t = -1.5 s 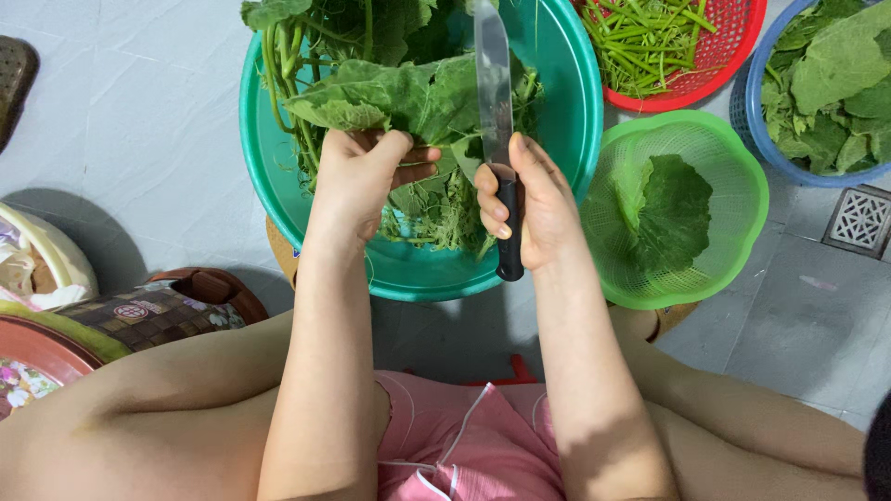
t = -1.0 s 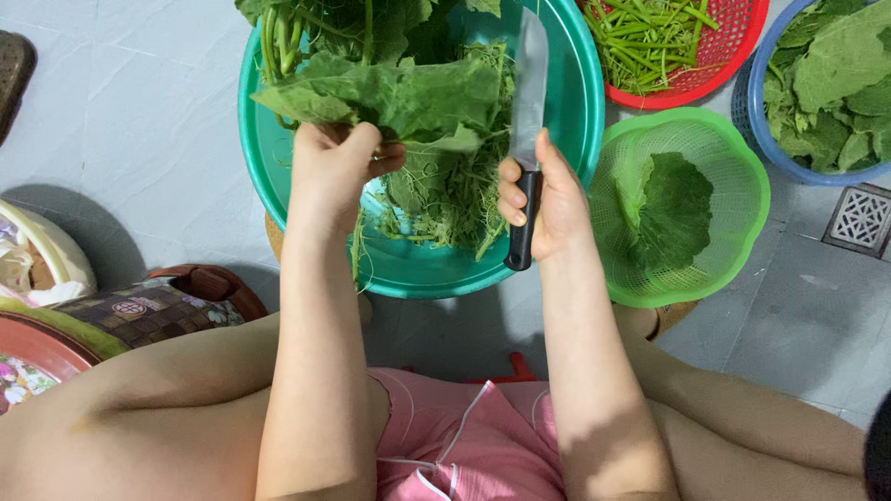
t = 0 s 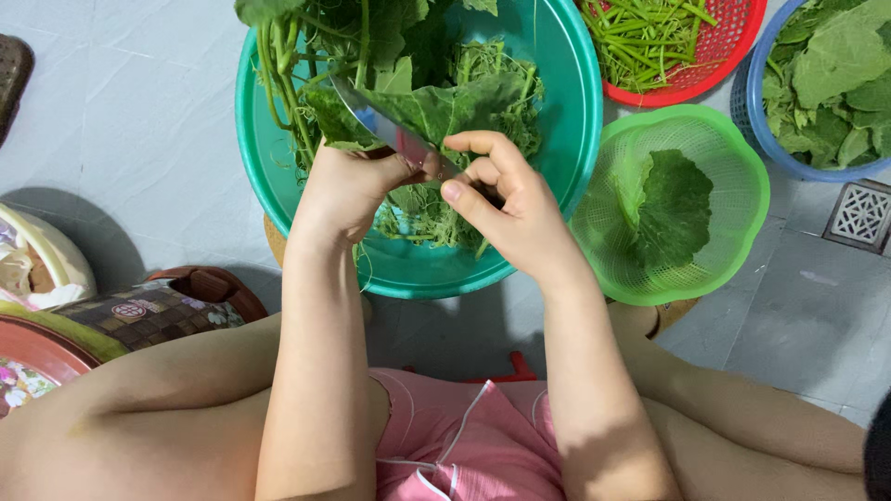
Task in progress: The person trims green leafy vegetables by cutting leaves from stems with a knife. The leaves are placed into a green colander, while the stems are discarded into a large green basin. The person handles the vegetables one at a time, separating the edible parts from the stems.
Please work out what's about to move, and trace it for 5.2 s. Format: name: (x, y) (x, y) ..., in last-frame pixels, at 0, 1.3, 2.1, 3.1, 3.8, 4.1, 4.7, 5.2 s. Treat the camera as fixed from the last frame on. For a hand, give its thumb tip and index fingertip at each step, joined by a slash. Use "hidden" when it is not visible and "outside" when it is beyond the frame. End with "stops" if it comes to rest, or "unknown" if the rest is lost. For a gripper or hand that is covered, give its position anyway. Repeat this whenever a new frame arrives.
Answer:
black-handled kitchen knife: (415, 147) (519, 132) (426, 146) (426, 146) (431, 133) (435, 126) (460, 135) (479, 126)
large dark green leaf: (425, 111) (398, 94) (442, 114) (454, 120) (453, 108) (452, 106) (458, 126) (451, 168)
left hand: (423, 154)/(425, 143) (374, 125)/(369, 128) (417, 152)/(425, 115) (431, 145)/(416, 101) (437, 149)/(421, 104) (441, 146)/(420, 104) (432, 133)/(411, 107) (413, 131)/(405, 109)
right hand: (446, 191)/(449, 146) (543, 136)/(528, 141) (452, 186)/(443, 130) (439, 182)/(449, 135) (439, 169)/(450, 133) (445, 154)/(450, 132) (479, 151)/(463, 141) (496, 146)/(480, 135)

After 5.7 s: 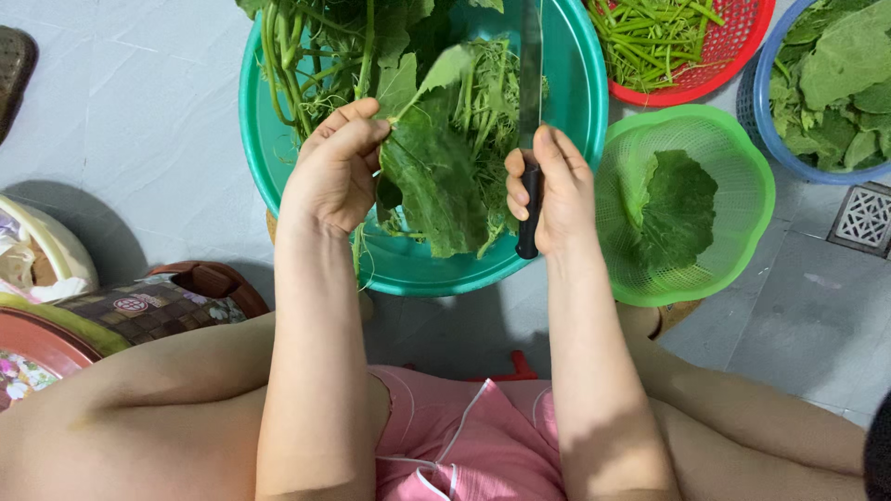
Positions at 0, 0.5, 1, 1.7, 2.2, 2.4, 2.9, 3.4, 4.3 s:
black-handled kitchen knife: (530, 122) (469, 138) (454, 143) (529, 161) (571, 172) (604, 163) (585, 153) (578, 140) (572, 129)
large dark green leaf: (429, 160) (430, 154) (436, 152) (621, 162) (694, 206) stops
small green leaf with stalk: hidden hidden hidden hidden hidden hidden (511, 184) (518, 173) (471, 107)
left hand: (379, 125)/(371, 106) (370, 121)/(364, 105) (386, 130)/(378, 108) (603, 118)/(602, 94) (442, 91)/(437, 83) (502, 190)/(504, 167) (506, 187)/(499, 178) (503, 206)/(493, 199) (469, 119)/(448, 100)
right hand: (547, 132)/(537, 147) (490, 161)/(477, 140) (471, 162)/(457, 139) (492, 167)/(477, 175) (579, 148)/(563, 172) (580, 160)/(580, 173) (558, 159)/(559, 161) (542, 171)/(556, 156) (604, 109)/(538, 113)

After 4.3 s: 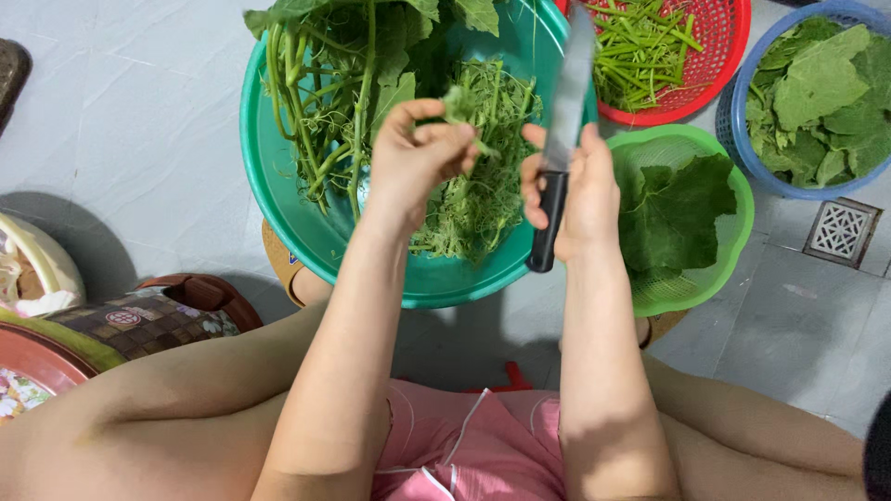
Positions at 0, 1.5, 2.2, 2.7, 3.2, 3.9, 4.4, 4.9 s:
black-handled kitchen knife: (561, 142) (504, 138) (511, 146) (561, 125) (512, 134) (505, 145) (547, 142) (510, 136)
small green leaf with stalk: (464, 118) (480, 129) (463, 121) (436, 135) (462, 131) (428, 118) (403, 109) (465, 130)
left hand: (462, 130)/(442, 111) (482, 132)/(486, 121) (402, 100)/(415, 98) (445, 115)/(447, 98) (484, 123)/(476, 114) (475, 111)/(480, 104) (365, 69)/(377, 65) (469, 119)/(466, 110)
right hand: (592, 123)/(528, 126) (524, 137)/(500, 138) (532, 141)/(514, 152) (577, 123)/(561, 118) (533, 129)/(499, 117) (532, 129)/(495, 133) (571, 128)/(541, 141) (532, 134)/(499, 143)

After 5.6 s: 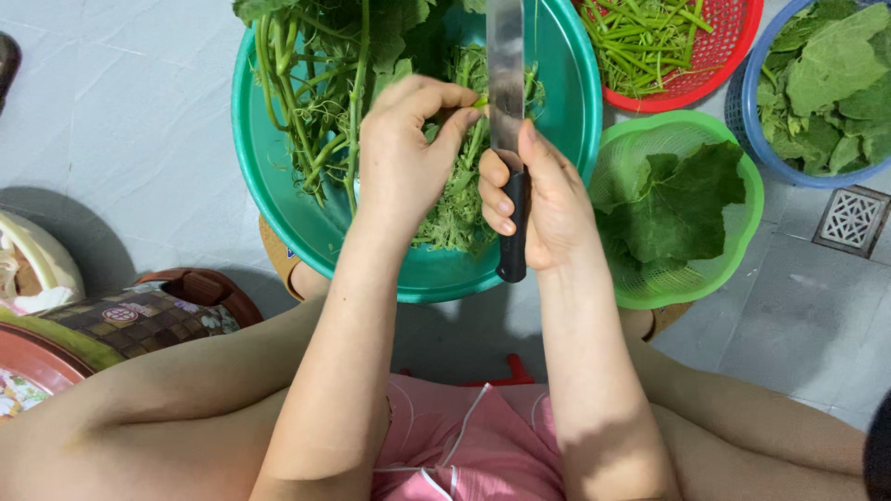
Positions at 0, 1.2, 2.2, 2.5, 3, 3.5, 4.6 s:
black-handled kitchen knife: (508, 132) (537, 166) (550, 181) (549, 170) (567, 168) (573, 166) (509, 182)
small green leaf with stalk: (466, 118) (388, 66) (631, 235) stops
clump of green peelings and tendrils: (464, 181) (464, 181) (464, 181) (464, 181) (521, 168) (527, 167) (519, 163)
left hand: (471, 111)/(466, 94) (317, 49)/(326, 56) (450, 103)/(447, 102) (479, 237)/(476, 180) (434, 195)/(439, 181) (446, 184)/(455, 164) (361, 157)/(344, 144)
right hand: (537, 124)/(498, 120) (546, 146)/(532, 165) (553, 159)/(543, 169) (556, 151)/(544, 167) (573, 149)/(560, 163) (579, 145)/(564, 158) (494, 188)/(498, 201)

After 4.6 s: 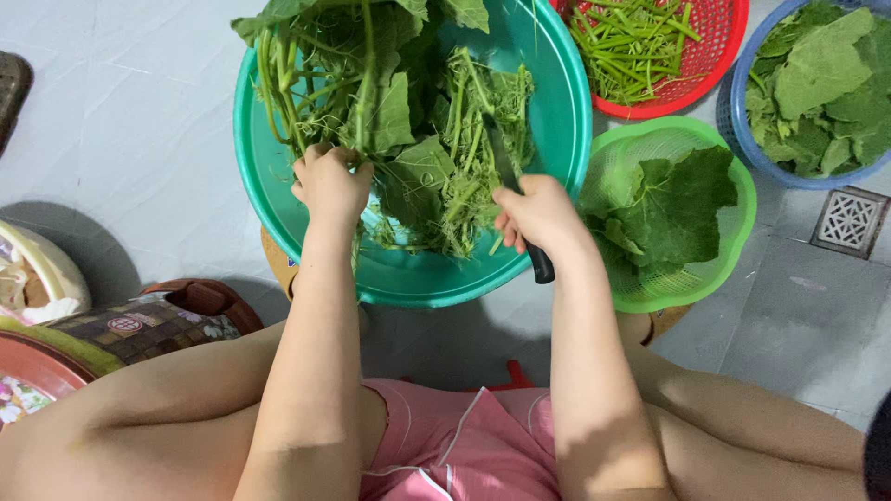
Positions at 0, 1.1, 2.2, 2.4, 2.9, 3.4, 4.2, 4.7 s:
black-handled kitchen knife: (512, 188) (593, 127) (623, 117) (628, 113) (640, 116) (600, 114) (599, 148) (584, 115)
long green vine shoot: (363, 104) (571, 120) (389, 109) (410, 124) (432, 122) (510, 121) (263, 125) (470, 140)
left hand: (369, 167)/(352, 155) (490, 175)/(508, 127) (464, 122)/(465, 99) (461, 125)/(473, 104) (474, 152)/(474, 114) (482, 139)/(479, 131) (244, 52)/(246, 47) (467, 139)/(466, 138)
right hand: (498, 194)/(502, 207) (529, 165)/(559, 125) (525, 133)/(577, 121) (532, 127)/(579, 120) (547, 128)/(591, 111) (512, 135)/(559, 117) (541, 145)/(572, 144) (561, 112)/(540, 125)

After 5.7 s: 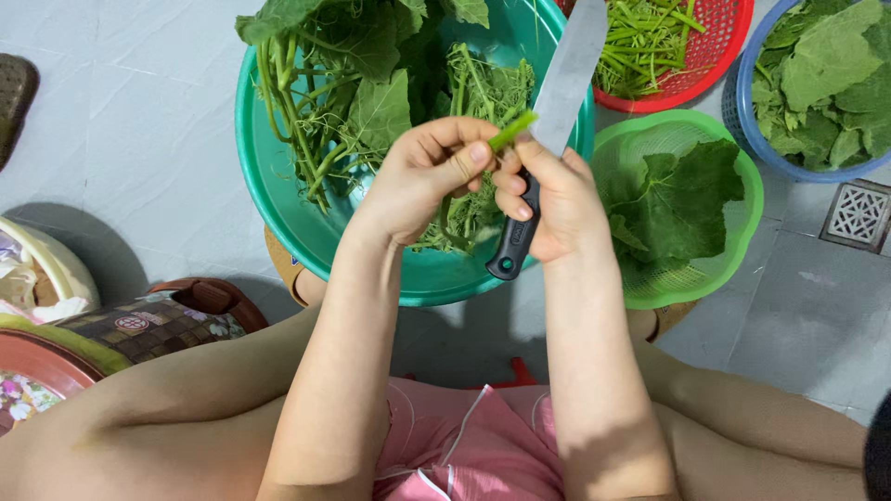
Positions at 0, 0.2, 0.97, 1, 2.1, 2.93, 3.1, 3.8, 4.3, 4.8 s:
black-handled kitchen knife: (551, 132) (556, 132) (565, 117) (566, 117) (570, 127) (519, 128) (505, 130) stops
long green vine shoot: (473, 160) (453, 137) (456, 148) (459, 151) (447, 162) (453, 116) (452, 113) (445, 105) (439, 103) (457, 111)
left hand: (484, 149)/(498, 138) (454, 116)/(468, 102) (454, 148)/(459, 151) (458, 151)/(462, 156) (431, 109)/(418, 60) (464, 123)/(456, 110) (461, 123)/(454, 108) (445, 102)/(435, 89) (431, 115)/(435, 96) (450, 119)/(458, 101)
right hand: (527, 134)/(518, 143) (521, 133)/(518, 144) (518, 130)/(512, 131) (519, 128)/(513, 128) (515, 137)/(525, 120) (553, 117)/(492, 127) (531, 125)/(489, 142) (534, 123)/(497, 125) (536, 126)/(503, 125) (519, 130)/(494, 104)

